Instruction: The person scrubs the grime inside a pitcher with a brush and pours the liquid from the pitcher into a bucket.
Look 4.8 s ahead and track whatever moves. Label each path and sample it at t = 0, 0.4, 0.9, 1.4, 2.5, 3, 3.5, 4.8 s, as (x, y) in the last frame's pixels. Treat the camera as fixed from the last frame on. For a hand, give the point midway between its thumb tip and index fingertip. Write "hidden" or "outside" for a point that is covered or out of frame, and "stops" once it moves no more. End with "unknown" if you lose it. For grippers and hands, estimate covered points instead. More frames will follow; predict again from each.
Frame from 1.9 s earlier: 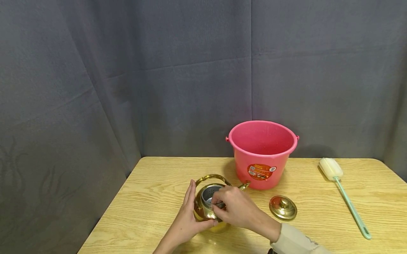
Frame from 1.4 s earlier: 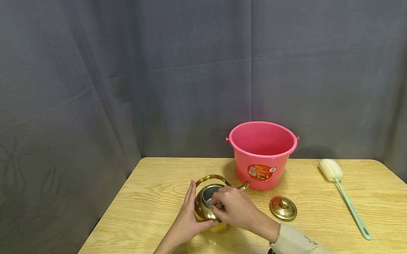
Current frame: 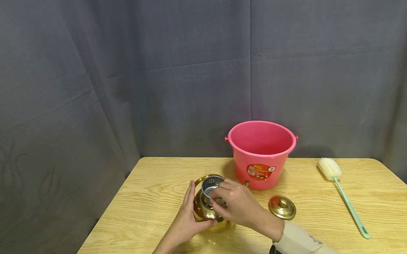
round metal tea strainer: (212, 187) (218, 185) (225, 185) (231, 186) hidden (259, 187) (268, 189) (295, 190)
right hand: (213, 197) (218, 194) (224, 194) (229, 196) unknown

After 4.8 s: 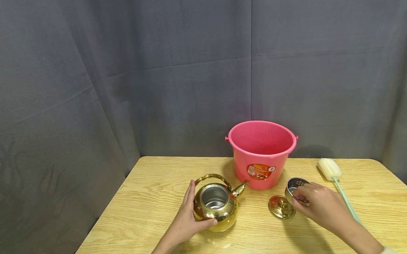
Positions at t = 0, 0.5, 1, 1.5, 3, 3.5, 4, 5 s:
round metal tea strainer: (295, 190) (301, 191) (304, 193) (306, 195) (310, 203) (310, 203) (309, 203) (317, 207)
right hand: (288, 196) (295, 197) (298, 198) (302, 200) (304, 206) (304, 207) (303, 205) (312, 188)

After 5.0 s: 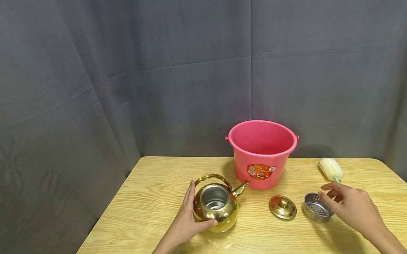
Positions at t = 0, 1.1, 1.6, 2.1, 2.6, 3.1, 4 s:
sponge brush with mint green handle: (338, 181) (338, 181) (338, 181) (338, 181) (338, 181) (344, 192) hidden
right hand: (313, 188) (344, 189) (349, 194) (349, 201) (347, 204) (346, 208) unknown

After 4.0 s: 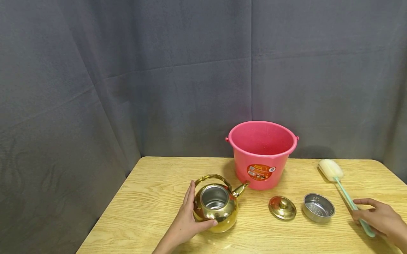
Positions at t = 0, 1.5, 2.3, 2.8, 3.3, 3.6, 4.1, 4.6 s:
sponge brush with mint green handle: hidden (349, 186) (355, 182) (355, 180) (358, 178) (360, 177) (350, 174) (331, 175)

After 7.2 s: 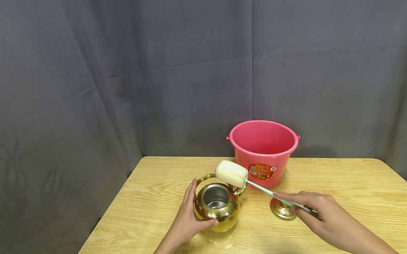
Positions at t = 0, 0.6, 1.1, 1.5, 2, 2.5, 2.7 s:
sponge brush with mint green handle: (259, 188) (252, 197) (250, 200) (249, 200) (248, 197) (246, 191) (245, 190)
right hand: (279, 198) (270, 204) (265, 204) (265, 203) (263, 197) (261, 187) (258, 184)

